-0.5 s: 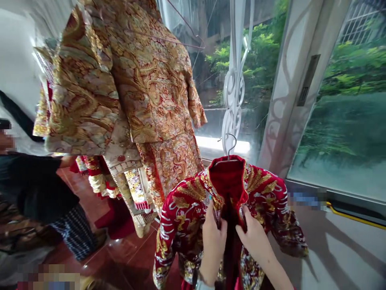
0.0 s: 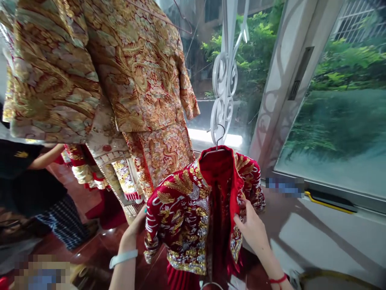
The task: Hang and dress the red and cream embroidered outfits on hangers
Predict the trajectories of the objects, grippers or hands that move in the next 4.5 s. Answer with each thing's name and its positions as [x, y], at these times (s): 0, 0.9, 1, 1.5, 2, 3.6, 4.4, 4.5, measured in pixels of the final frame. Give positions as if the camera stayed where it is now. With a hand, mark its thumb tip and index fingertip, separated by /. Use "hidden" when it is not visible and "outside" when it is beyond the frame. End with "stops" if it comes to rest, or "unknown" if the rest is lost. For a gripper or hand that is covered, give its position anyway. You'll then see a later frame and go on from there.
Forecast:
red embroidered jacket: [208, 213] [210, 216] [211, 218] [210, 210] [212, 207] [209, 211] [215, 217] [216, 217]
right hand: [239, 212]/[240, 200] [240, 170]/[236, 163] [242, 171]/[238, 166] [243, 174]/[241, 166] [246, 172]/[241, 172] [235, 265]/[231, 268] outside/[232, 285] outside/[234, 284]

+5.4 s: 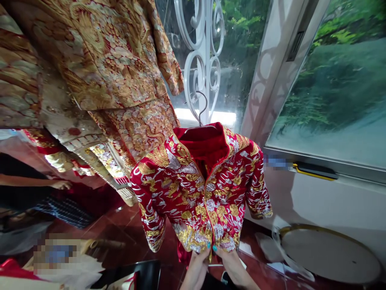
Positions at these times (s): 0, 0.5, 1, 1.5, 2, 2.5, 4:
left hand: [209, 248]/[206, 233] [211, 247]/[205, 237] [211, 250]/[210, 248] [212, 257]/[213, 252] [210, 257]/[211, 252] [210, 256]/[212, 249] [206, 253]/[200, 255]
right hand: [215, 248]/[212, 235] [218, 242]/[214, 232] [213, 244]/[215, 253] [210, 253]/[218, 263] [212, 252]/[215, 257] [215, 252]/[219, 257] [209, 235]/[212, 243]

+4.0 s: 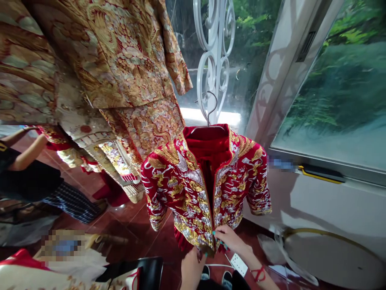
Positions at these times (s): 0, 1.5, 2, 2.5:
left hand: [210, 251]/[204, 253] [206, 206]/[206, 199] [148, 195]/[145, 191] [144, 163]/[146, 169]
right hand: [213, 234]/[217, 241] [203, 156]/[205, 167] [260, 157]/[263, 147] [263, 149]/[258, 146]

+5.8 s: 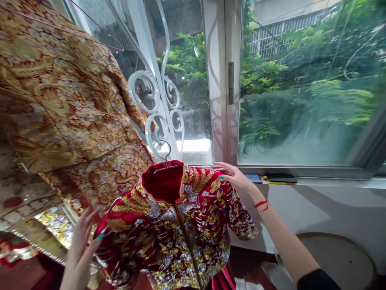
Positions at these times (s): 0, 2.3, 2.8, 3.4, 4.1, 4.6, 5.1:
wooden hanger with black arms: hidden hidden hidden [191, 232] [177, 176] [178, 178] [182, 182]

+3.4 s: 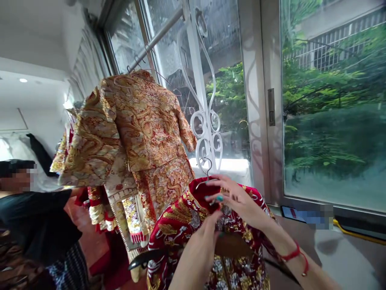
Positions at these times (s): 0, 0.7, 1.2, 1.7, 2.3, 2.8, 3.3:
wooden hanger with black arms: [226, 244] [216, 189] [217, 191] [220, 194] [220, 197] [221, 194] [215, 185]
left hand: [213, 235]/[223, 215] [205, 178]/[205, 176] [206, 179]/[205, 162] [209, 179]/[206, 160] [209, 178]/[206, 161] [206, 170]/[210, 163] [176, 204]/[181, 207]
right hand: [221, 198]/[211, 182] [231, 191]/[221, 180] [232, 193]/[223, 181] [237, 197]/[226, 185] [243, 203]/[228, 190] [248, 194]/[235, 185] [237, 181]/[225, 176]

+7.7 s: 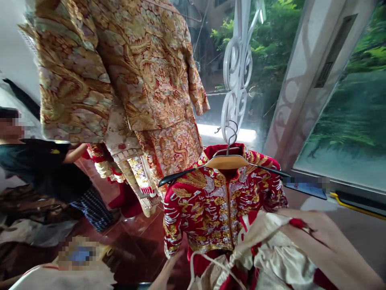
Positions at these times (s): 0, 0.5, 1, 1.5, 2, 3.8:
cream skirt with red trim: [265, 258] [299, 258] [304, 269] [275, 266] [274, 260] [215, 231]
right hand: [273, 219]/[281, 240] [302, 205]/[306, 221] [295, 208]/[302, 223] [288, 213]/[298, 227] [297, 197]/[305, 211] [272, 169]/[257, 160]

